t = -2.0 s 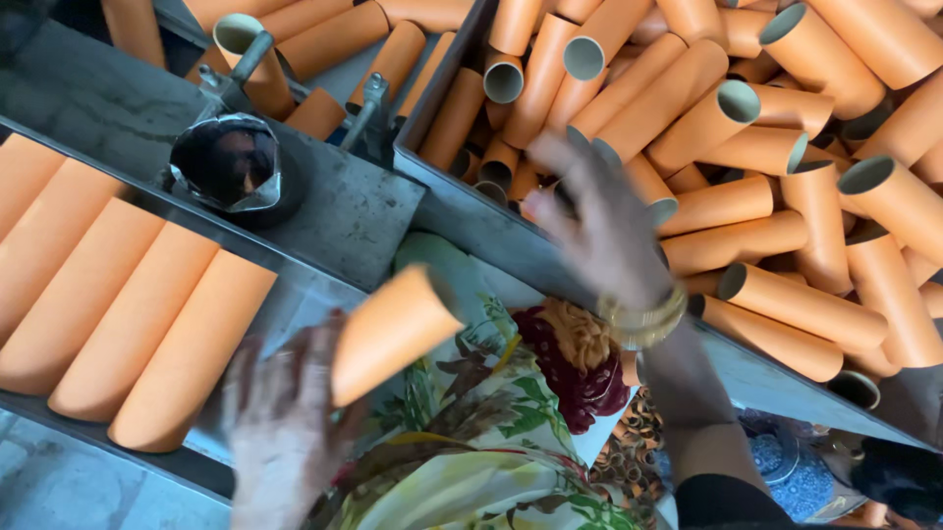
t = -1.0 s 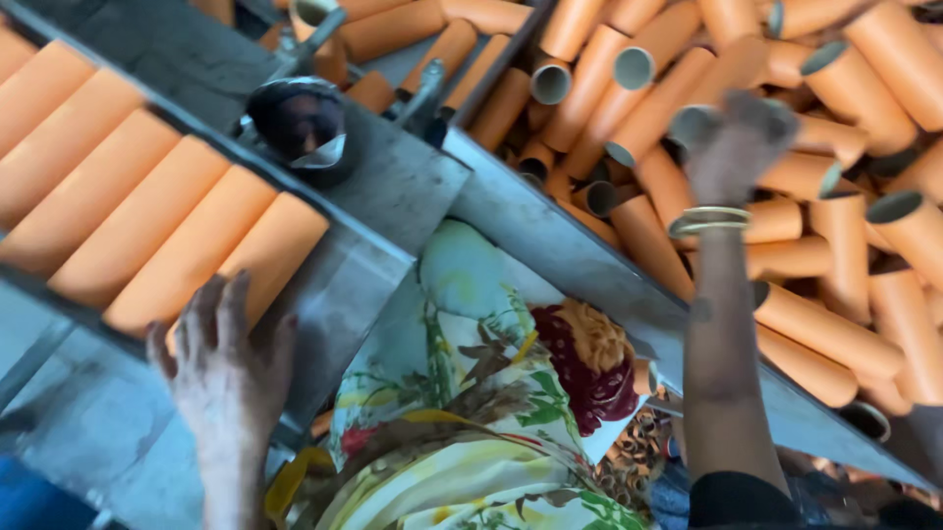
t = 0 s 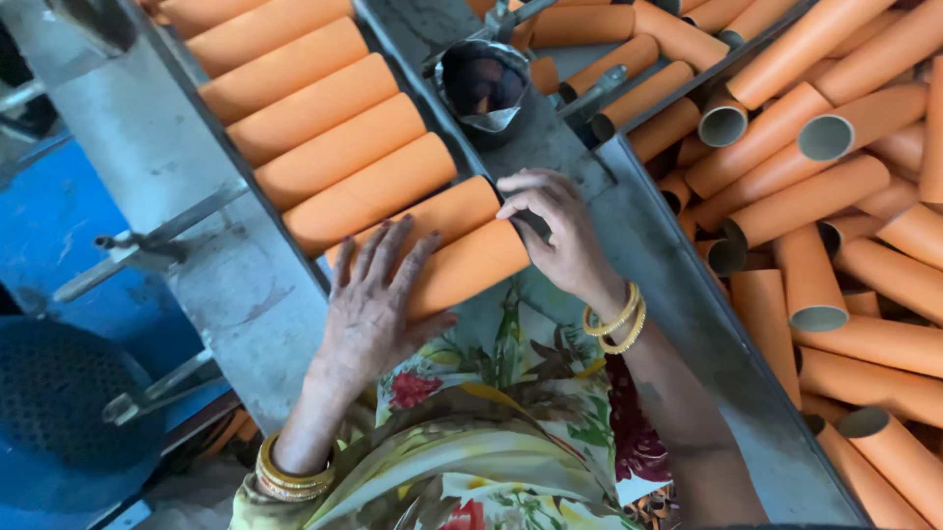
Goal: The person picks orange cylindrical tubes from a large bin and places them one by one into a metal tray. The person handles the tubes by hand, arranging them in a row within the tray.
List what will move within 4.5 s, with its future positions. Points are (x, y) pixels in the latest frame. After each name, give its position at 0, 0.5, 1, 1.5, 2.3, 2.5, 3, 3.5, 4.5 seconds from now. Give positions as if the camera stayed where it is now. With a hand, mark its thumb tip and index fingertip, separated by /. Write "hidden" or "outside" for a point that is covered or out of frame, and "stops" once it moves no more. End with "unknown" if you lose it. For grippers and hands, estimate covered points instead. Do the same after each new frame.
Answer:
orange cardboard tube: (415, 228) (426, 185) (434, 186) (482, 94) stops
orange cardboard tube: (457, 269) (467, 229) (472, 228) (517, 134) stops
orange cardboard tube: hidden hidden hidden (782, 245) (474, 235) (496, 230) (543, 179) stops
orange cardboard tube: hidden hidden hidden hidden (903, 296) (936, 286) (529, 287) (466, 240) (466, 246)
orange cardboard tube: hidden hidden hidden hidden hidden hidden (919, 307) (831, 293) (829, 309)
left hand: (453, 316)/(426, 231) (423, 278)/(403, 219) (422, 282)/(401, 225) (501, 328)/(501, 248) (428, 288)/(414, 224) (471, 301)/(461, 232) (473, 333)/(489, 245) (437, 293)/(426, 226) (443, 288)/(437, 219)
right hand: (508, 224)/(508, 210) (767, 211)/(801, 177) (742, 217)/(747, 212) (789, 310)/(816, 291) (864, 296)/(910, 260) (909, 324)/outside (705, 283)/(713, 250) (776, 293)/(799, 280) (794, 292)/(866, 257)

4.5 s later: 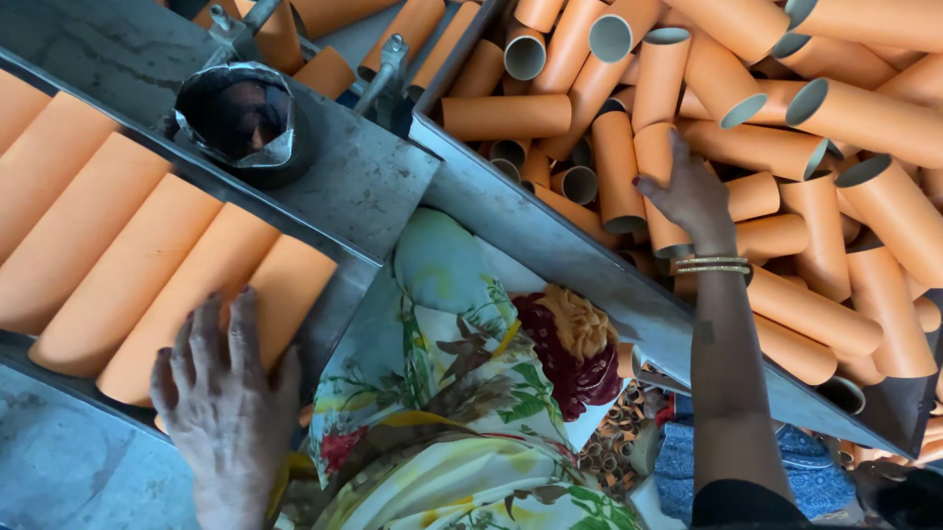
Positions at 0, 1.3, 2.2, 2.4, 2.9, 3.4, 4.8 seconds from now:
orange cardboard tube: (273, 312) (64, 288) stops
orange cardboard tube: (663, 188) (279, 324) (137, 319) stops
orange cardboard tube: (617, 171) (620, 164) (363, 340) (325, 347) (277, 330) (240, 345) (224, 324)
orange cardboard tube: hidden hidden hidden hidden (656, 169) (512, 137) (267, 378)
left hand: (293, 350)/(240, 290) (284, 383)/(226, 326) (340, 391)/(294, 330) (319, 391)/(264, 336) (286, 384)/(222, 326) (274, 370)/(201, 336) (322, 404)/(249, 342)
right hand: (634, 184)/(676, 127) (645, 205)/(633, 164) (593, 167)/(580, 123) (586, 183)/(575, 161) (718, 188)/(716, 172) (588, 125)/(588, 109) (457, 143)/(456, 93)

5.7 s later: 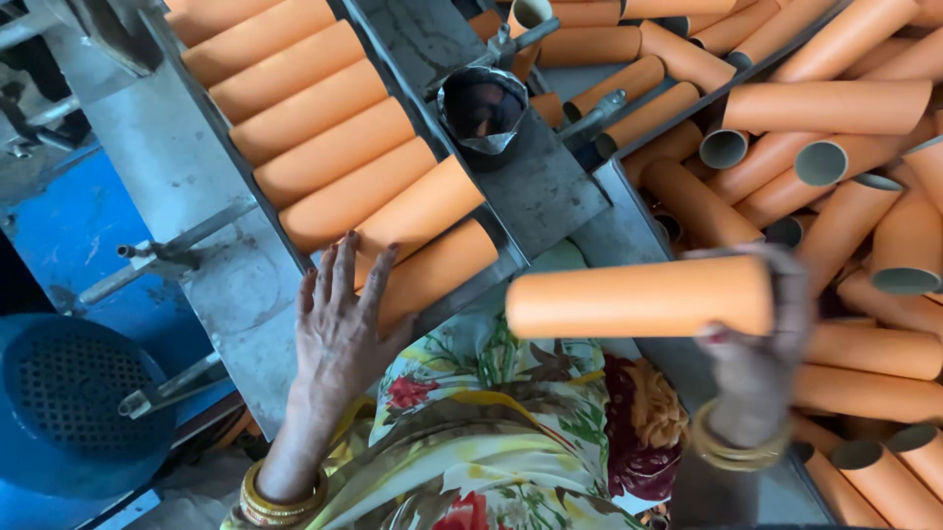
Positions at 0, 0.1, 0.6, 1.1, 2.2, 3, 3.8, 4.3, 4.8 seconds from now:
orange cardboard tube: (413, 216) (404, 214) (327, 100) stops
orange cardboard tube: (435, 272) (430, 268) (341, 166) stops
orange cardboard tube: (641, 297) (572, 306) (465, 293) (458, 301) (342, 130) stops
orange cardboard tube: (700, 206) (700, 206) (700, 206) (704, 201) (481, 309) (440, 274) (369, 172) stops
orange cardboard tube: hidden hidden hidden hidden (744, 264) (837, 283) (466, 318) (435, 263) (399, 250)
orange cardboard tube: hidden hidden hidden hidden hidden hidden hidden (894, 197) (658, 349)
orange cardboard tube: (825, 107) (825, 107) (825, 107) (825, 107) (825, 107) (825, 107) (822, 105) (859, 114) (737, 260)
left hand: (409, 317)/(388, 243) (404, 310)/(380, 241) (445, 344)/(409, 259) (448, 344)/(433, 264) (467, 347)/(466, 269) (480, 330)/(468, 254) (448, 356)/(451, 280) (432, 305)/(428, 240) (557, 402)/(563, 338)
right hand: (708, 314)/(746, 260) (630, 327)/(658, 258) (503, 287)/(528, 233) (700, 226)/(737, 185) (716, 292)/(751, 253) (823, 344)/(901, 318) (818, 169)/(918, 95) (874, 186)/(896, 145) (809, 358)/(809, 352)

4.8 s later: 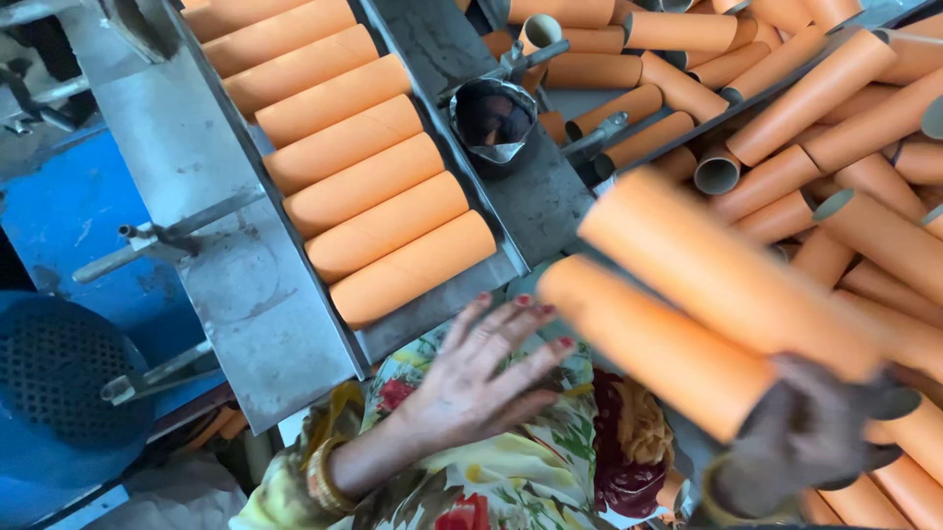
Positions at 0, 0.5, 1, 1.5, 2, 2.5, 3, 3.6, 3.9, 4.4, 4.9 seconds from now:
orange cardboard tube: (656, 346) (494, 324) (440, 257) (376, 145) stops
orange cardboard tube: (729, 272) (668, 300) (656, 322) (570, 337) (503, 303) (459, 266) (400, 188) stops
orange cardboard tube: hidden hidden hidden outside (916, 256) (849, 244) (621, 337) (527, 329) (536, 352) (454, 249) (390, 151)
orange cardboard tube: hidden hidden hidden hidden hidden hidden hidden hidden (775, 206) (792, 228) (555, 337)
orange cardboard tube: hidden hidden hidden hidden hidden hidden hidden hidden hidden (757, 264) (667, 295)
left hand: (553, 399)/(564, 333) (461, 363)/(478, 292) (448, 319)/(444, 256) (500, 385)/(526, 309) (468, 344)/(470, 273) (457, 325)/(448, 258) (534, 377)/(546, 298) (487, 386)/(494, 311) (506, 403)/(527, 321) (443, 300)/(437, 235) (507, 378)/(531, 295)
right hand: (793, 369)/(793, 361) (732, 345)/(745, 332) (696, 362)/(707, 358) (610, 376)/(612, 345) (821, 280)/(888, 236) (801, 249)/(871, 226) (619, 366)/(631, 272) (781, 212)/(831, 171) (769, 240)/(804, 221) (855, 278)/(861, 267) (606, 361)/(618, 330)

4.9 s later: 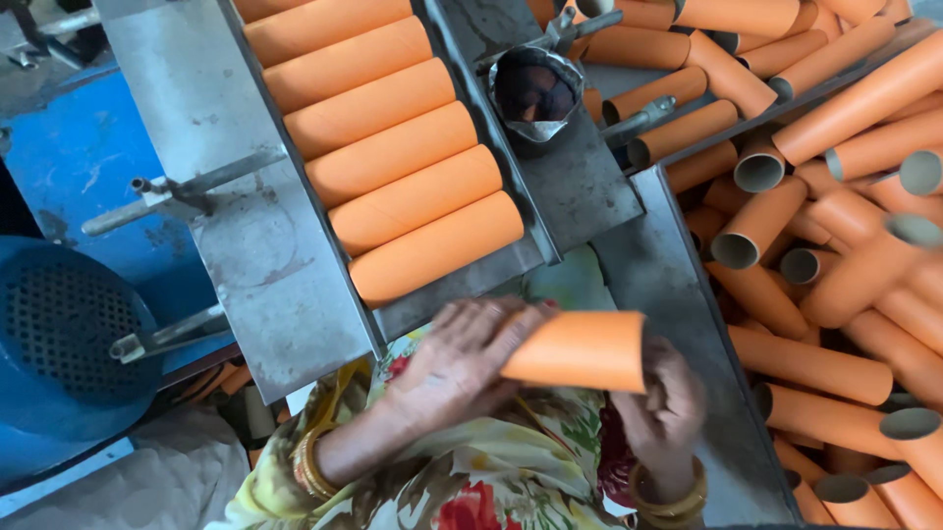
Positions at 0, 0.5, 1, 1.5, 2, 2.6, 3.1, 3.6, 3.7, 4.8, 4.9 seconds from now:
orange cardboard tube: (567, 350) (459, 246) (433, 180) stops
orange cardboard tube: (687, 311) (579, 339) (531, 317) (485, 293) (456, 248) (451, 223) stops
orange cardboard tube: hidden hidden (886, 257) (847, 262) (927, 289) (599, 347) (523, 273) (537, 196) stops
orange cardboard tube: hidden hidden (808, 222) (768, 222) (854, 313) (648, 458) (665, 388) (682, 407) (635, 364) (522, 245) (530, 245)
left hand: (511, 381)/(544, 302) (471, 312)/(468, 249) (494, 358)/(514, 277) (471, 325)/(475, 250) (485, 312)/(486, 245) (546, 401)/(552, 314) (467, 321)/(465, 252) (545, 424)/(587, 347) (532, 396)/(564, 316) (477, 286)/(476, 218) (494, 293)/(495, 226)
right hand: (616, 372)/(631, 342) (620, 369)/(624, 356) (683, 295)/(695, 267) (746, 257)/(788, 199) (938, 381)/(932, 329) (708, 458)/(704, 417) (696, 423)/(710, 385) (646, 401)/(640, 379) (713, 375)/(710, 352) (896, 458)/(941, 464) (912, 466)/outside

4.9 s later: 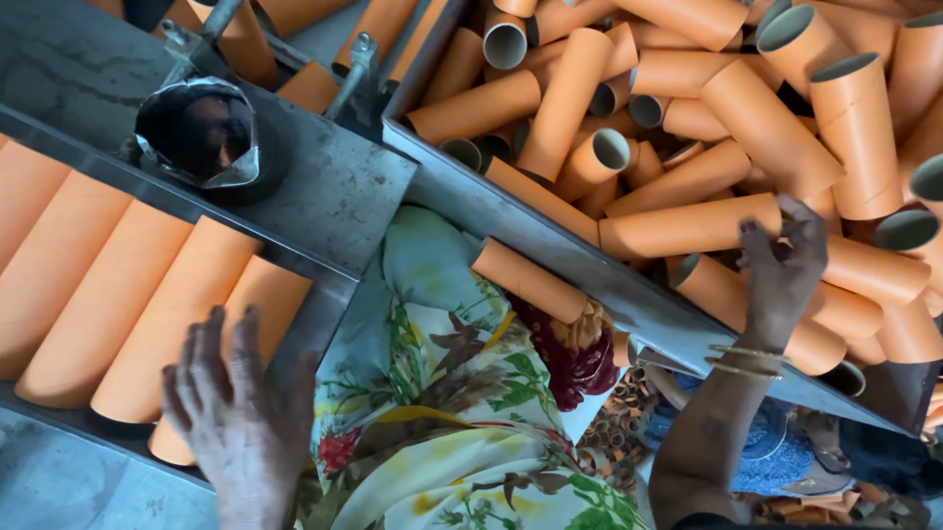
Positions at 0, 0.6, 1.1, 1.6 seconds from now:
orange cardboard tube: (243, 342) (210, 363) stops
orange cardboard tube: (690, 227) (457, 358) (268, 346) (224, 359)
orange cardboard tube: (754, 312) (754, 312) (752, 302) (542, 372)
left hand: (312, 358)/(247, 310) (439, 400)/(407, 321) (302, 376)/(230, 322) (445, 433)/(391, 349)
right hand: (744, 225)/(780, 202) (547, 354)/(536, 319) (686, 289)/(714, 235) (569, 434)/(611, 327)

